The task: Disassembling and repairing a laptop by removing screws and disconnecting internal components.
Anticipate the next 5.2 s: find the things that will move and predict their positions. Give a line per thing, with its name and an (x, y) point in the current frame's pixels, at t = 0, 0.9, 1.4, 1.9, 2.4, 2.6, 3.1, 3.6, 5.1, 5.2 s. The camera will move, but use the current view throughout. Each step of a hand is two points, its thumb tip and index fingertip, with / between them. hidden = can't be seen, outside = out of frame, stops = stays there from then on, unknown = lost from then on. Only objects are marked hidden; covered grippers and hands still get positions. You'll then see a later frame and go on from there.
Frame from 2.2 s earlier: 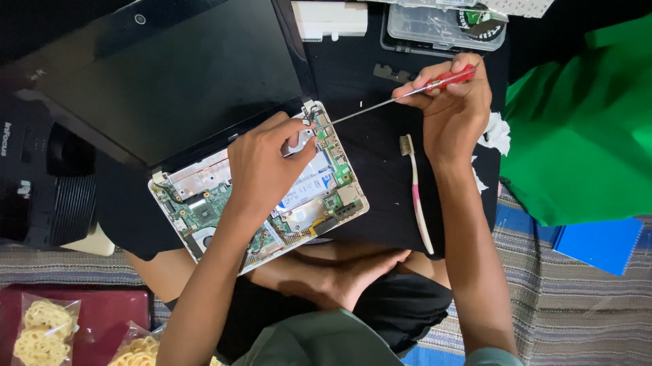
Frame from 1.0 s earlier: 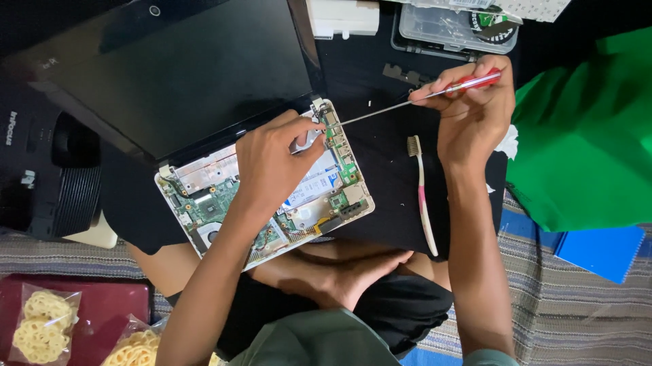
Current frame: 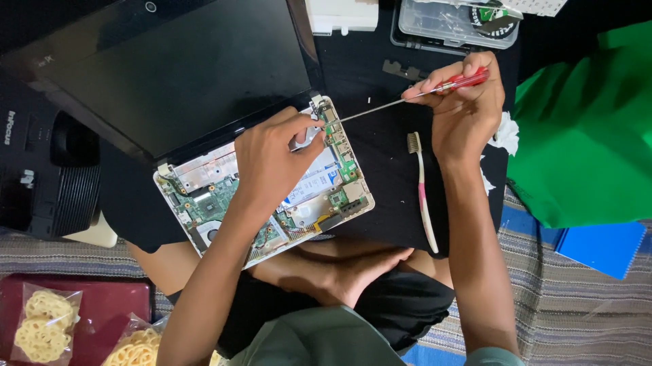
red-handled screwdriver: (436, 89) (451, 86) (448, 98) (439, 97) (409, 96) (366, 96) (334, 103) (354, 95) (345, 99) (348, 91)
left hand: (319, 130)/(322, 129) (320, 132)/(325, 125) (318, 130)/(324, 123) (318, 130)/(322, 124) (319, 130)/(322, 125) (316, 132)/(317, 128) (318, 130)/(324, 118) (327, 127)/(329, 124) (332, 131)/(338, 116) (331, 131)/(337, 118)
right hand: (458, 87)/(463, 77) (467, 82)/(480, 70) (461, 96)/(473, 80) (455, 95)/(465, 82) (399, 97)/(422, 80) (342, 106)/(364, 94) (304, 86)/(371, 122) (328, 104)/(347, 95) (312, 104)/(349, 104) (324, 86)/(372, 102)

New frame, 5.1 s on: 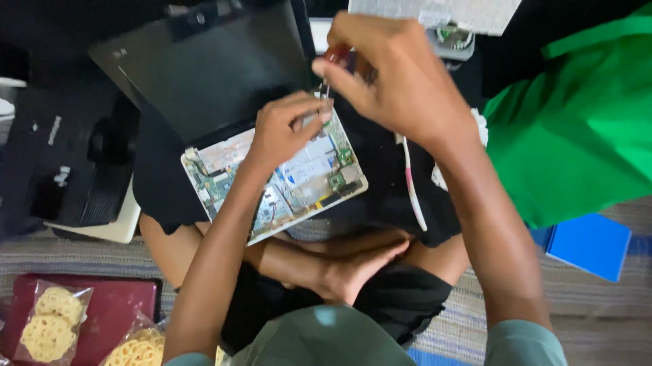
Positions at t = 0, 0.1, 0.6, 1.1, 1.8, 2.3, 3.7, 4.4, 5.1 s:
red-handled screwdriver: (335, 59) (338, 61) (328, 59) (315, 68) (320, 65) (323, 64) (367, 148) (346, 102) (358, 36)
opened small laptop: (239, 124) (239, 124) (239, 124) (239, 124) (239, 124) (239, 124) (252, 105) stops
left hand: (328, 115)/(333, 103) (328, 114)/(332, 104) (320, 111)/(334, 104) (326, 111)/(336, 110) (323, 109)/(334, 100) (322, 110)/(337, 102) (133, 28)/(155, 69) (138, 43)/(154, 82) (141, 43)/(145, 87)
right hand: (313, 62)/(338, 64) (321, 58)/(355, 68) (313, 60)/(319, 63) (319, 66)/(313, 62) (315, 67)/(318, 66) (315, 64)/(321, 59) (377, 109)/(379, 127) (341, 90)/(353, 105) (378, 1)/outside

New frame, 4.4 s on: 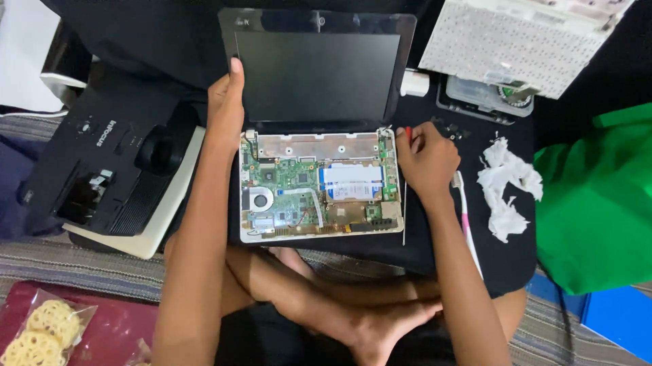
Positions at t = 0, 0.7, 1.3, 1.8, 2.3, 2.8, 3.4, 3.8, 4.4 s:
red-handled screwdriver: (406, 142) (470, 79) (401, 99) (395, 105) (410, 98) (339, 159) (334, 157) (332, 153) (329, 154)
right hand: (403, 130)/(412, 146) (511, 48)/(487, 44) (402, 90)/(402, 89) (408, 85)/(411, 91) (415, 82)/(408, 85) (317, 174)/(344, 171) (317, 175)/(344, 168) (324, 174)/(340, 171) (321, 171)/(344, 164)

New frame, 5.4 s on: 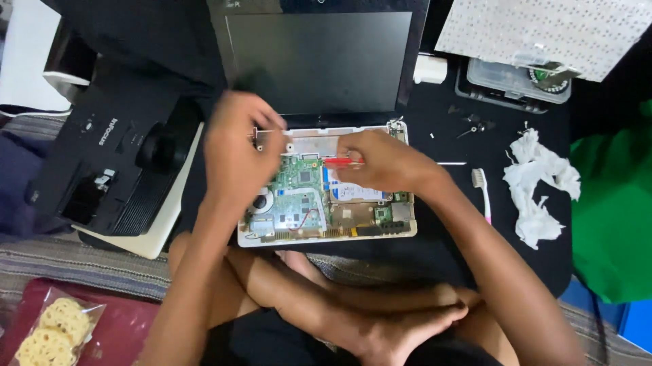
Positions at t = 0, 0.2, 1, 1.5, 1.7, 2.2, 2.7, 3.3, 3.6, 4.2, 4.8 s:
red-handled screwdriver: (348, 161) (383, 156) (391, 156) (388, 159) (378, 172) (370, 172) (370, 170) (365, 162) (363, 172) (355, 177) (362, 172)
left hand: (278, 126)/(271, 127) (316, 161)/(312, 165) (320, 171)/(306, 184) (309, 188)/(325, 164) (314, 188)/(327, 166) (325, 185)/(333, 169) (323, 167)/(328, 174) (325, 165)/(320, 175) (326, 165)/(319, 172) (321, 165)/(327, 170) (319, 164)/(335, 143)
right hand: (338, 169)/(347, 164) (368, 175)/(381, 156) (377, 173)/(397, 160) (377, 173)/(384, 156) (371, 177)/(360, 164) (371, 177)/(357, 165) (371, 175)/(357, 164) (372, 168)/(363, 160) (359, 177)/(351, 159) (354, 182)/(345, 164) (358, 179)/(350, 160)

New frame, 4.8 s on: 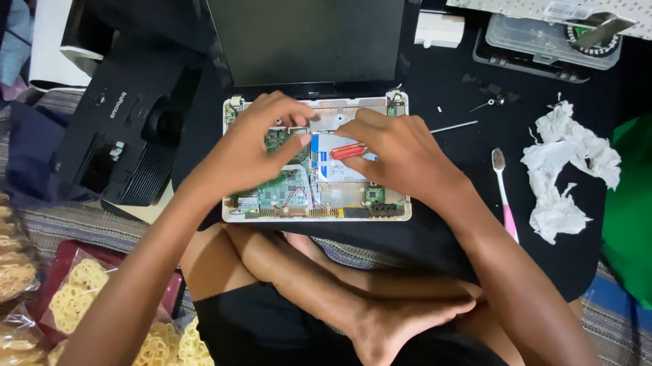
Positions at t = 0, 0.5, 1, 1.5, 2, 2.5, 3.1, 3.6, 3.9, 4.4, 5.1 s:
red-handled screwdriver: (354, 150) (353, 146) (354, 149) (355, 151) (334, 163) (336, 159) (333, 152) (335, 147) (340, 144) (365, 118) (355, 135)
white ribbon cable with blue ends: (338, 164) (338, 164) (338, 164) (338, 164) (328, 156) (328, 152) (330, 164) (332, 164) (337, 161) (349, 155) (341, 152)
left hand: (304, 140)/(320, 117) (302, 169)/(312, 149) (312, 163)/(307, 157) (305, 157)/(311, 155) (290, 158)/(309, 153) (288, 160)/(309, 152) (291, 159)/(310, 154) (292, 161)/(310, 155) (301, 161)/(315, 154) (315, 158)/(321, 141) (317, 143)/(322, 128)
right hand: (350, 158)/(339, 136) (341, 157)/(336, 132) (346, 164)/(339, 137) (346, 161)/(340, 140) (339, 166)/(340, 164) (343, 165)/(340, 163) (345, 159)/(346, 163) (347, 156)/(345, 162) (347, 152)/(344, 163) (370, 134)/(361, 150) (346, 146)/(340, 149)

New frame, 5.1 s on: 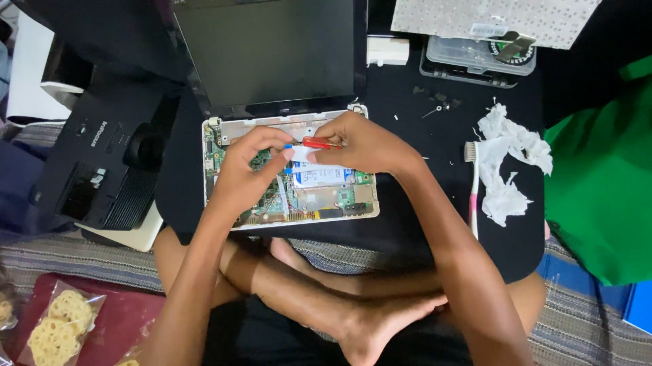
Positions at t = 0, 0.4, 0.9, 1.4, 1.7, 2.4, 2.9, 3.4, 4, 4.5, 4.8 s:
red-handled screwdriver: (323, 143) (325, 138) (327, 141) (313, 136) (308, 137) (303, 141) (295, 144) (295, 138) (292, 140) (294, 143) (294, 145)
white ribbon cable with blue ends: (316, 163) (318, 161) (317, 163) (313, 164) (315, 167) (310, 168) (302, 169) stops
left hand: (289, 152)/(292, 139) (284, 153)/(286, 131) (266, 167)/(279, 153) (264, 168)/(274, 152) (264, 169)/(271, 152) (254, 168)/(274, 153) (253, 169)/(274, 156) stops
right hand: (316, 154)/(311, 157) (318, 149)/(314, 156) (316, 146)/(312, 155) (310, 147)/(300, 145) (308, 151)/(305, 149) (300, 150)/(293, 144) (300, 151)/(297, 152) (293, 146)/(312, 156) (293, 146)/(310, 158) (288, 151)/(290, 150) (293, 150)/(294, 155)

